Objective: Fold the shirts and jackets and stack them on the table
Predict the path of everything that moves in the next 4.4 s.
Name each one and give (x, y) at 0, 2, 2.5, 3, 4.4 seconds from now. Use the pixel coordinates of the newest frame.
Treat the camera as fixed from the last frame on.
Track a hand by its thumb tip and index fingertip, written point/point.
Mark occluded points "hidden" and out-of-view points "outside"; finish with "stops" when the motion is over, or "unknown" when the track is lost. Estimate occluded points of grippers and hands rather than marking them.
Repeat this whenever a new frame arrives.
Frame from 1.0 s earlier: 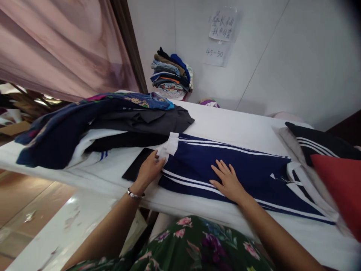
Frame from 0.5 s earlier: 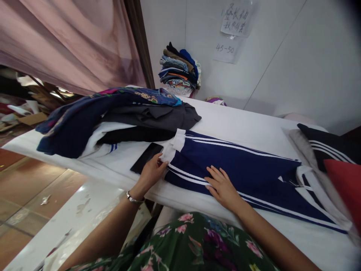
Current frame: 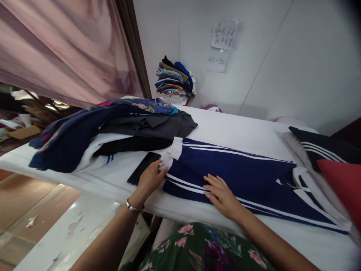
navy collared shirt with white stripes: (240, 177) (210, 169) (218, 168) (216, 173) (218, 175)
right hand: (207, 193)/(202, 188) (272, 175)/(277, 173) (253, 170)/(255, 160) (218, 155)/(222, 147) (244, 156)/(241, 153)

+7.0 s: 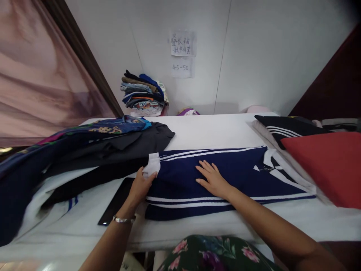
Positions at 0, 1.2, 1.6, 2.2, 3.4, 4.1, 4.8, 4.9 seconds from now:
navy collared shirt with white stripes: hidden (250, 171) (252, 170) (254, 173) (210, 166) stops

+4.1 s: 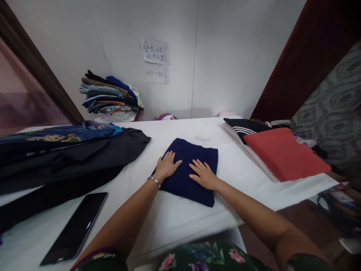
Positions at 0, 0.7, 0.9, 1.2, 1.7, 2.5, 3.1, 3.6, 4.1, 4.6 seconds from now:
left hand: (180, 160)/(174, 153) (180, 160)/(175, 153) (180, 160)/(175, 153) (173, 155)/(169, 150) (164, 163)/(159, 169) (161, 163)/(155, 173) (161, 164)/(157, 173) stops
right hand: (189, 174)/(188, 163) (188, 147)/(189, 141) (193, 146)/(194, 141) (221, 181)/(222, 175) (213, 198)/(219, 176) (214, 179)/(221, 167) (208, 146)/(217, 141) (209, 148)/(218, 139) (171, 150)/(172, 143) (177, 147)/(178, 141)

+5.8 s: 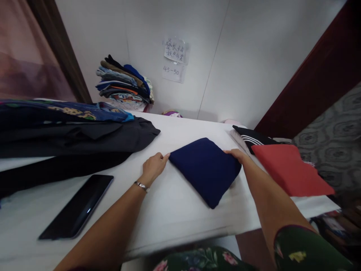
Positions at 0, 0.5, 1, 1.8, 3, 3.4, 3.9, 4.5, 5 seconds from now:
navy collared shirt with white stripes: (206, 167) (208, 168) (193, 168) (192, 169) (193, 170) (193, 170) (194, 169) (195, 169) (196, 167)
left hand: (169, 155)/(164, 162) (189, 163)/(183, 159) (168, 157)/(165, 154) (175, 164)/(167, 153) (175, 163)/(167, 159) (175, 162)/(166, 158) (176, 162)/(167, 159) (176, 159)/(170, 158) (177, 160)/(165, 157)
right hand: (221, 151)/(223, 155) (232, 156)/(229, 159) (221, 167)/(225, 158) (178, 145)/(179, 139) (197, 148)/(200, 143) (206, 151)/(210, 145) (224, 159)/(226, 155) (225, 167)/(225, 162) (226, 169)/(226, 164)

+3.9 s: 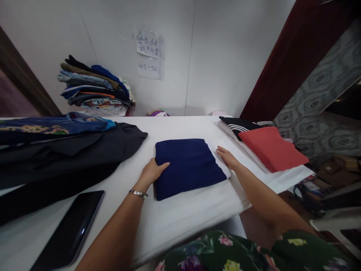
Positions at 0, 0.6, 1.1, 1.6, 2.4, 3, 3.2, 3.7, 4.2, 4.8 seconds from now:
left hand: (169, 162)/(160, 160) (169, 159)/(163, 159) (169, 160)/(158, 160) (168, 195)/(164, 175) (168, 175)/(163, 174) (178, 151)/(170, 145) (177, 150)/(170, 145) (177, 150)/(169, 145) (176, 150)/(167, 144) (174, 149)/(165, 144)
right hand: (216, 150)/(217, 146) (217, 158)/(217, 153) (218, 159)/(218, 154) (219, 159)/(220, 151) (213, 161)/(212, 149) unknown

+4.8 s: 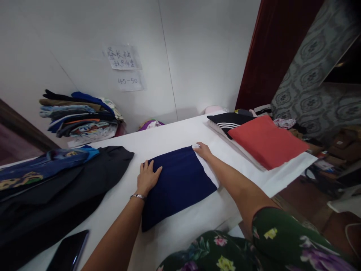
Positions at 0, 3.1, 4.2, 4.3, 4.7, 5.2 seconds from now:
navy collared shirt with white stripes: (177, 181) (232, 113) (230, 115) (229, 115) (233, 116) (232, 118)
left hand: (160, 166)/(152, 161) (223, 112)/(218, 113) (222, 115)/(218, 118) (222, 116)/(218, 118) (207, 130)/(204, 130) (162, 154)/(160, 155)

